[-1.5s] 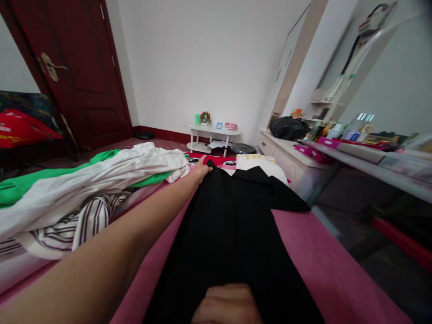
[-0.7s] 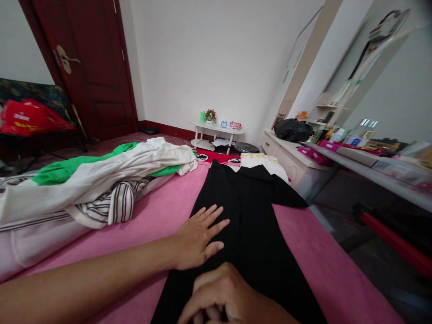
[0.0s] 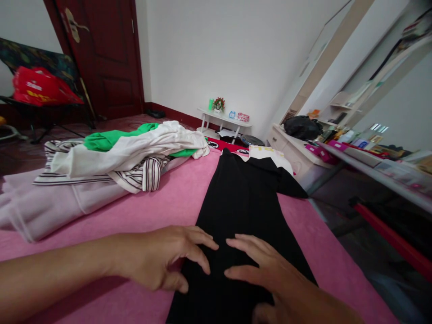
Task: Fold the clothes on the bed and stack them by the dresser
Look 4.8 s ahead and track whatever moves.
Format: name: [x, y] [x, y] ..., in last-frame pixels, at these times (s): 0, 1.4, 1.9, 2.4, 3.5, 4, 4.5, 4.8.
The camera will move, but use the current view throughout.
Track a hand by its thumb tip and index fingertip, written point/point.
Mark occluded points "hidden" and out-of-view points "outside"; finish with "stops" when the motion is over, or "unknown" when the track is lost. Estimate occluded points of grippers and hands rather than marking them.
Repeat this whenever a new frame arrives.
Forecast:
black and white sweater: [243, 221] [252, 208] [251, 204] [251, 206] [245, 214] [247, 222] stops
left hand: [186, 285]/[218, 278] [245, 215]/[248, 199] [244, 215]/[246, 199] [244, 215]/[246, 199] [232, 204]/[245, 203] [228, 167]/[229, 170] unknown
right hand: [258, 301]/[232, 274] [288, 183]/[298, 186] [291, 154]/[288, 151] [251, 170]/[257, 166] [279, 212]/[279, 198] [291, 253]/[289, 236] [294, 268]/[294, 240] [293, 270]/[291, 240]

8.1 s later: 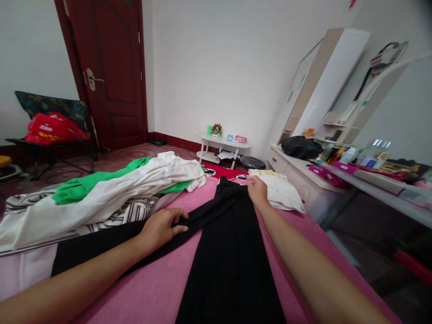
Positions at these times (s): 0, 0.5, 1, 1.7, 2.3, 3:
left hand: [186, 228]/[187, 219] [185, 220]/[184, 215] [191, 231]/[197, 230] [195, 246]/[202, 248] [195, 246]/[202, 247] [193, 233]/[201, 230]
right hand: [249, 183]/[246, 180] [246, 183]/[245, 184] [245, 183]/[242, 182] [254, 191]/[247, 189] [247, 187]/[246, 192] [249, 184]/[245, 181]

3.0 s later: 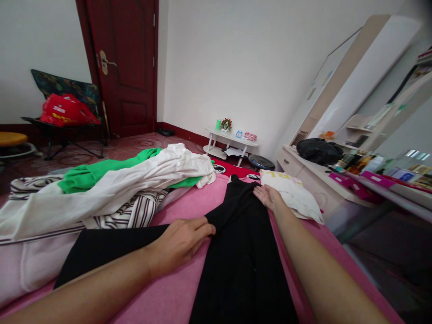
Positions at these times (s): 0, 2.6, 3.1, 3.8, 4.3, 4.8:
black and white sweater: [242, 248] [252, 264] [247, 299] [247, 295] [251, 277] [245, 231]
left hand: [205, 236]/[214, 233] [251, 226]/[247, 207] [244, 223]/[244, 215] [249, 238]/[254, 230] [268, 265]/[257, 236] [269, 288]/[264, 286]
right hand: [263, 186]/[258, 181] [261, 191]/[260, 191] [260, 194]/[262, 193] [261, 202]/[261, 191] [260, 186]/[257, 186] [260, 188]/[256, 183]

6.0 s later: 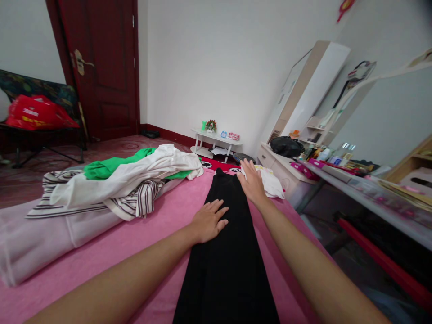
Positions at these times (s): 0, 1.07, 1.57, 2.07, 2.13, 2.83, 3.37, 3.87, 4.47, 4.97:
black and white sweater: [228, 238] [232, 265] [236, 291] [226, 212] [225, 212] [265, 150] [227, 196] [226, 194] [226, 194] [233, 187]
left hand: [228, 222]/[229, 208] [180, 270]/[214, 253] [207, 274]/[214, 278] [212, 187]/[208, 190] [210, 189]/[206, 191] [232, 155]/[222, 132] [213, 184]/[218, 181] [223, 198]/[222, 189] [218, 197]/[208, 194] [230, 187]/[238, 192]
right hand: [237, 177]/[239, 165] [266, 278]/[255, 247] unknown

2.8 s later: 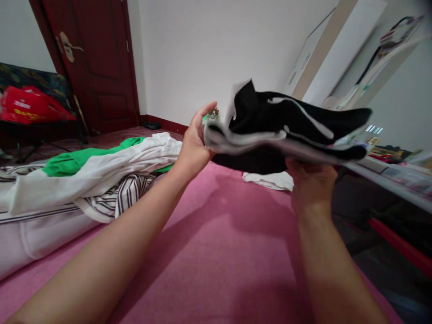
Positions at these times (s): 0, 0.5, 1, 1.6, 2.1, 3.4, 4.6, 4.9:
black and white sweater: [277, 131] [226, 192] [226, 189] [226, 189] [234, 181] [271, 166] stops
left hand: [230, 139]/[217, 110] [210, 177]/[216, 174] [223, 193]/[221, 183] [217, 192]/[206, 189] [230, 181]/[239, 187] [227, 198]/[231, 201] [224, 202]/[229, 201] [228, 220]/[232, 209]
right hand: [288, 156]/[287, 148] [252, 187]/[248, 181] [242, 193]/[242, 187] [241, 194]/[250, 188] unknown

